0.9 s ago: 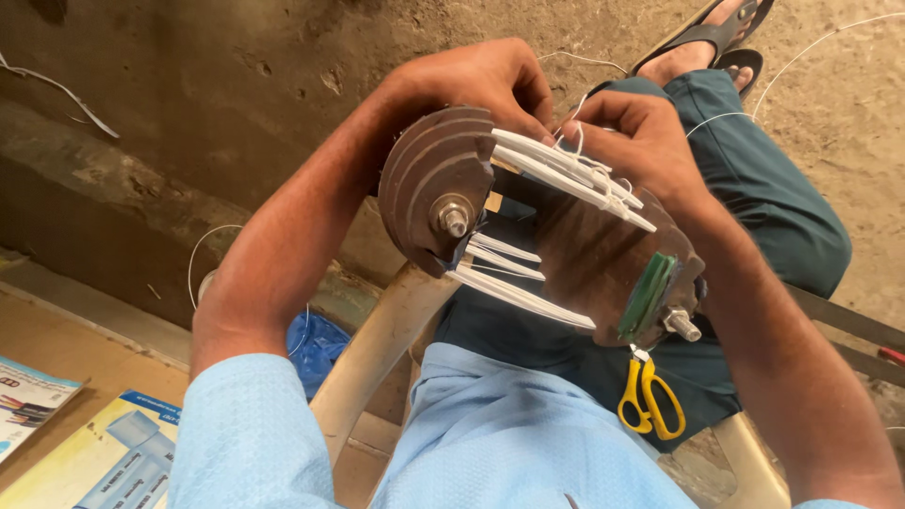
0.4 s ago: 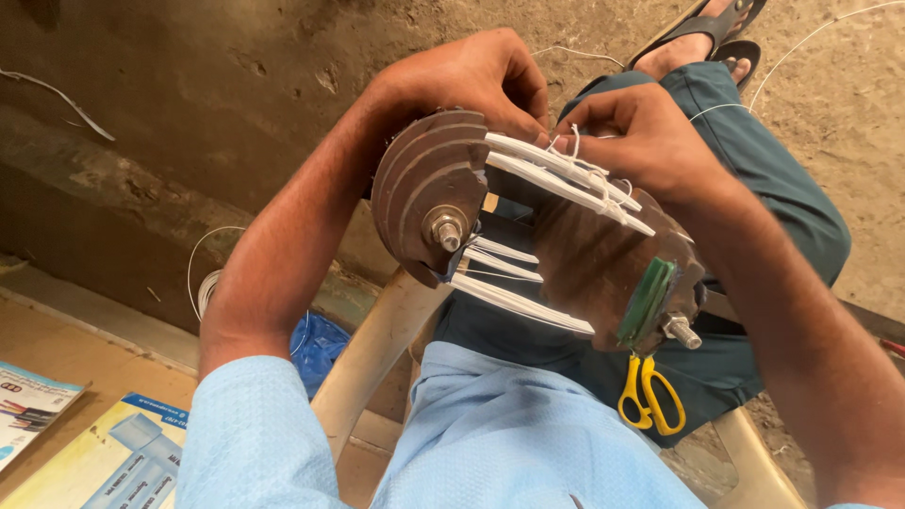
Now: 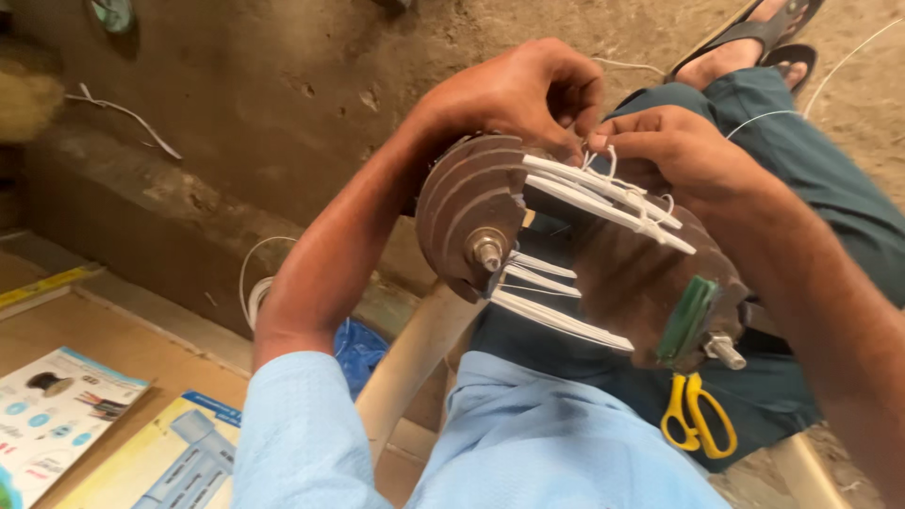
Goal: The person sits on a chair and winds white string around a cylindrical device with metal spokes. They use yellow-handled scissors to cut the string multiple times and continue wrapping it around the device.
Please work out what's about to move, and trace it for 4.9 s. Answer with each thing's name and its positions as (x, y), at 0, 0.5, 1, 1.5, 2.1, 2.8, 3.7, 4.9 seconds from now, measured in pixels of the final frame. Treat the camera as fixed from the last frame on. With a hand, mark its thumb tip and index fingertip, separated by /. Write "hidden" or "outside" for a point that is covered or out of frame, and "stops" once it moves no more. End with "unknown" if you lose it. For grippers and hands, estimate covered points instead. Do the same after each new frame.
white tying string: (588, 156) (588, 154) (585, 149) (598, 152) (614, 161) (576, 158) (583, 159) (577, 166)
left hand: (569, 165)/(569, 137) (572, 155)/(584, 143) (580, 145)/(583, 133) (561, 121)/(578, 100) (552, 117)/(568, 89) (540, 127)/(573, 72) (531, 133)/(563, 79) (537, 144)/(533, 103)
right hand: (596, 141)/(587, 152) (595, 142)/(588, 156) (595, 143)/(589, 157) (624, 168)/(601, 161) (642, 109)/(631, 115) (631, 184)/(599, 175) (643, 187)/(614, 148) (598, 186)/(587, 176)

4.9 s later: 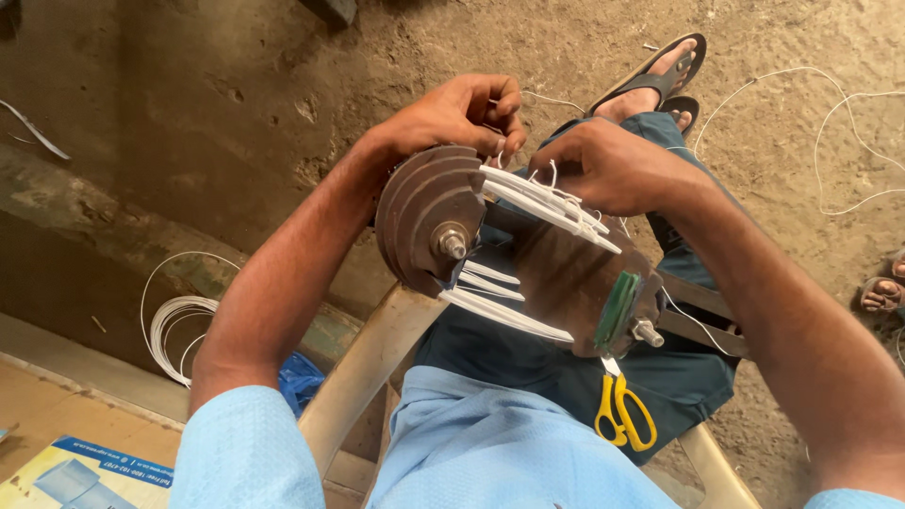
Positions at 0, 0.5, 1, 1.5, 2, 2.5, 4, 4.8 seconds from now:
white tying string: (532, 174) (529, 174) (517, 159) (517, 156) (524, 159) (524, 161) (524, 177) (528, 182)
left hand: (498, 151)/(496, 114) (494, 153)/(508, 121) (505, 131)/(501, 102) (508, 135)/(504, 103) (499, 164)/(500, 158) (504, 178)/(504, 174) (504, 180)/(497, 184) (502, 192)/(505, 178)
right hand: (549, 194)/(538, 185) (539, 183)/(537, 191) (528, 168)/(528, 181) (525, 173)/(521, 180) (535, 170)/(529, 174) (529, 171)/(531, 174) (528, 186)/(528, 185) (536, 179)/(529, 187)

